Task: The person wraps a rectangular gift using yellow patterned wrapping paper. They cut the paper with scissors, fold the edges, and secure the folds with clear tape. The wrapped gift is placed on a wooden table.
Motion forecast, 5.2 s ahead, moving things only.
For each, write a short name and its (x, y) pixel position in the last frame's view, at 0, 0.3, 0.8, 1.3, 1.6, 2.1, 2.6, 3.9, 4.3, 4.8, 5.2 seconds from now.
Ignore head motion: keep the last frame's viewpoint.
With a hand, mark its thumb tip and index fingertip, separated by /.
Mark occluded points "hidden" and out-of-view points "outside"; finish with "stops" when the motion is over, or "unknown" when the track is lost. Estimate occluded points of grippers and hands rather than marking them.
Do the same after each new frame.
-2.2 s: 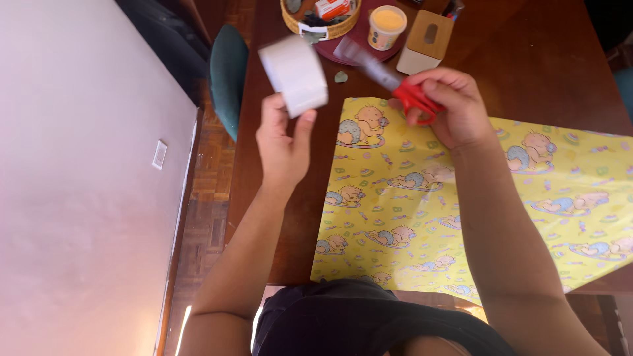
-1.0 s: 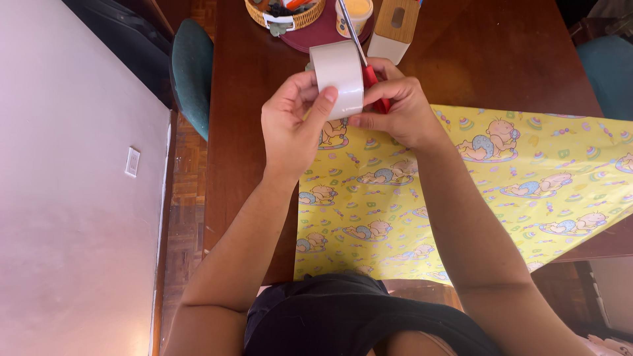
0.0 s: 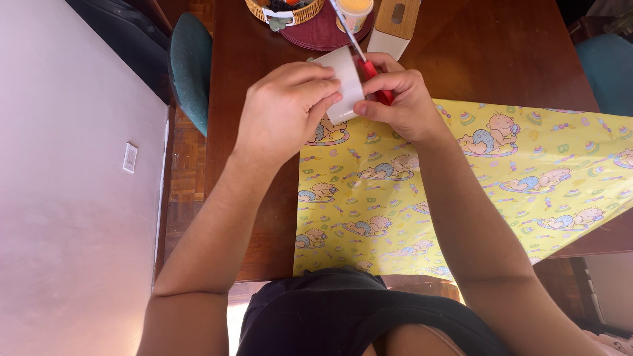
roll of clear tape: (340, 83) (344, 86) (337, 87) (312, 87) (282, 125) (232, 125) (241, 134) (238, 125) (255, 135) (293, 153) (277, 154)
red-handled scissors: (366, 63) (366, 62) (365, 64) (381, 43) (380, 52) (350, 96) (342, 101) (347, 92) (370, 57) (383, 53) (389, 47)
piece of clear tape: hidden hidden hidden hidden hidden hidden hidden (259, 36) (267, 91) (298, 132) (261, 99)
left hand: (339, 98)/(336, 83) (338, 90)/(331, 85) (306, 39)/(308, 44) (302, 29)/(302, 32) (290, 54)/(289, 60) (283, 43)/(285, 41) (302, 66)/(304, 72) (240, 32)/(252, 39) (261, 94)/(260, 102) (290, 135)/(291, 139) (252, 106)/(256, 103)
right hand: (355, 111)/(354, 96) (356, 109)/(357, 96) (354, 114)/(355, 103) (402, 61)/(398, 21) (367, 91)/(377, 37) (364, 145)/(340, 83) (371, 140)/(335, 91) (361, 118)/(346, 84) (373, 88)/(370, 55) (388, 80)/(382, 51) (397, 73)/(387, 47)

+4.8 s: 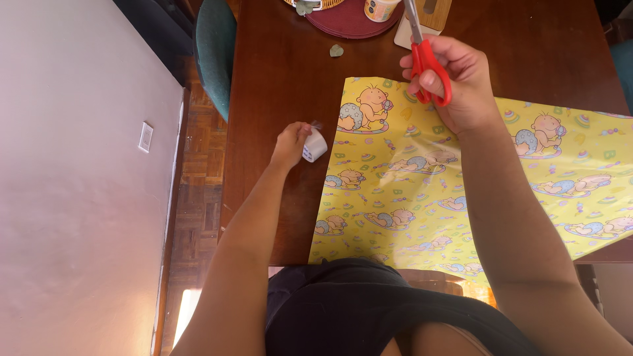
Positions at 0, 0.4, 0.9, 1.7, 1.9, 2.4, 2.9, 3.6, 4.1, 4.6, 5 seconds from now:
red-handled scissors: (420, 46) (428, 41) (445, 50) (442, 54) (444, 53) (446, 52) (447, 52) (447, 51) (449, 49) stops
piece of clear tape: (315, 125) (284, 88) (391, 89) (394, 88) (396, 86) (338, 80) (339, 91) (342, 100) (345, 110) (359, 121) hidden
left hand: (307, 127)/(307, 131) (274, 94)/(279, 92) (391, 89)/(375, 79) (368, 69)/(343, 15) (391, 85)/(369, 49) (332, 78)/(312, 45) (336, 85)/(315, 64) (340, 99)/(314, 71) (343, 109)/(319, 83) (357, 121)/(334, 98) (367, 124)/(344, 106)
right hand: (423, 76)/(418, 45) (435, 69)/(424, 41) (429, 79)/(431, 52) (404, 99)/(428, 50) (409, 98)/(430, 47) (408, 91)/(432, 49) (411, 88)/(433, 50) (413, 88)/(434, 51) (414, 86)/(434, 49) (417, 81)/(435, 50) (420, 79)/(440, 49)

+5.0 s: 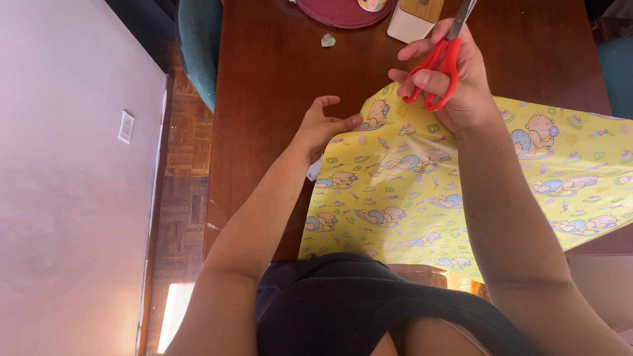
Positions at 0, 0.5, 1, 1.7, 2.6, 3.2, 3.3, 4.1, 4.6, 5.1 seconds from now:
roll of clear tape: (314, 170) (314, 170) (314, 170) (314, 170) (314, 170) (314, 170) (314, 170) (322, 153) (326, 146) (404, 50)
red-handled scissors: (451, 41) (462, 40) (470, 34) (472, 37) (467, 33) (454, 36) (453, 37) (460, 37) (451, 44) (513, 35)
left hand: (360, 119)/(336, 101) (372, 123)/(348, 107) (383, 125)/(358, 109) (383, 124)/(365, 107) (352, 121)/(343, 85) (383, 98)/(386, 134) (367, 85)/(380, 135) (348, 177)/(349, 164) (326, 160)/(332, 140) (387, 93)/(361, 44)
right hand: (417, 74)/(437, 43) (431, 74)/(449, 44) (440, 68)/(458, 38) (443, 71)/(462, 40) (444, 66)/(459, 43) (428, 67)/(441, 40) (426, 67)/(441, 42) (438, 62)/(451, 41) (430, 60)/(442, 39) (522, 33)/(509, 23)

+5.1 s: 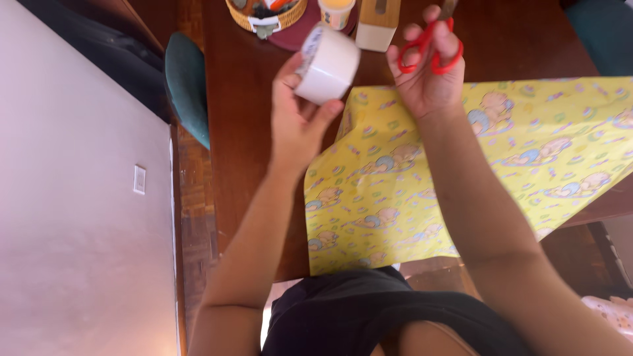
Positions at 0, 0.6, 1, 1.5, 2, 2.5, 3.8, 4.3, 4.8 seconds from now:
roll of clear tape: (326, 65) (482, 50) outside outside outside outside outside outside outside
red-handled scissors: (439, 27) (594, 55) (632, 55) outside outside outside outside outside outside
yellow patterned wrapping paper: (420, 173) (487, 175) (493, 164) (491, 166) (506, 153) outside (622, 160) stops
left hand: (336, 102)/(304, 64) (447, 87)/(409, 64) outside/(596, 10) outside/(588, 6) outside outside outside outside outside
right hand: (445, 23)/(434, 16) (552, 69)/(574, 51) (621, 54)/(609, 45) outside outside outside outside outside outside

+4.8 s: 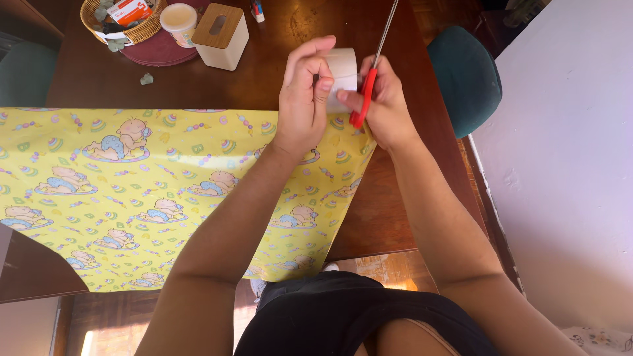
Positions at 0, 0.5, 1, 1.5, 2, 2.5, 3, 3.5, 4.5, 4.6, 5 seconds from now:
roll of clear tape: (339, 79) (324, 83) (322, 79) (323, 80) (320, 79) (320, 76) (325, 79) (333, 87) (317, 81) stops
red-handled scissors: (374, 69) (408, 62) (391, 74) (365, 72) (405, 43) (374, 184) (357, 189) (376, 199) stops
piece of clear tape: hidden hidden hidden hidden (326, 50) (327, 47) (334, 51) (341, 69) (415, 105) (419, 110) (393, 124)
left hand: (326, 75)/(327, 76) (325, 82)/(318, 59) (322, 84)/(316, 46) (321, 85)/(320, 50) (318, 88)/(314, 37) (319, 88)/(315, 37) (323, 89)/(320, 47) (327, 99)/(339, 57) (314, 87)/(293, 23) (313, 89)/(296, 25) (316, 90)/(304, 30)
right hand: (339, 95)/(363, 75) (370, 89)/(393, 57) (403, 103)/(384, 67) (381, 90)/(356, 65) (395, 73)/(415, 30) (371, 206)/(386, 191) (358, 186)/(359, 187) (353, 76)/(351, 67) (380, 138)/(412, 108) (380, 140)/(417, 114) (374, 143)/(390, 129)

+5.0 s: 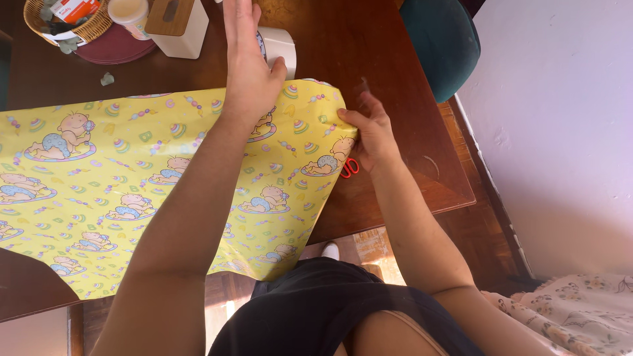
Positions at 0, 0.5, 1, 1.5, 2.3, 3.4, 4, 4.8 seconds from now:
roll of clear tape: (277, 52) (280, 51) (280, 52) (277, 52) (270, 52) (277, 54) (284, 60) (292, 61)
yellow patterned wrapping paper: (153, 188) (153, 186) (153, 186) (150, 187) (146, 187) (156, 180) (169, 176) (165, 179)
piece of clear tape: (363, 89) (375, 91) (350, 85) (348, 91) (333, 110) (319, 124) (322, 125) hidden
left hand: (277, 62)/outside (277, 64)/outside (275, 65)/outside (275, 67)/outside (268, 67)/(245, 0) (264, 72)/outside (275, 79)/(253, 6) (282, 82)/(264, 15)
right hand: (344, 110)/(363, 95) (387, 86)/(384, 94) (357, 78)/(359, 83) (347, 86)/(351, 81) (339, 110)/(340, 100) (320, 121)/(316, 116) (319, 125)/(318, 118) (318, 126)/(313, 130)

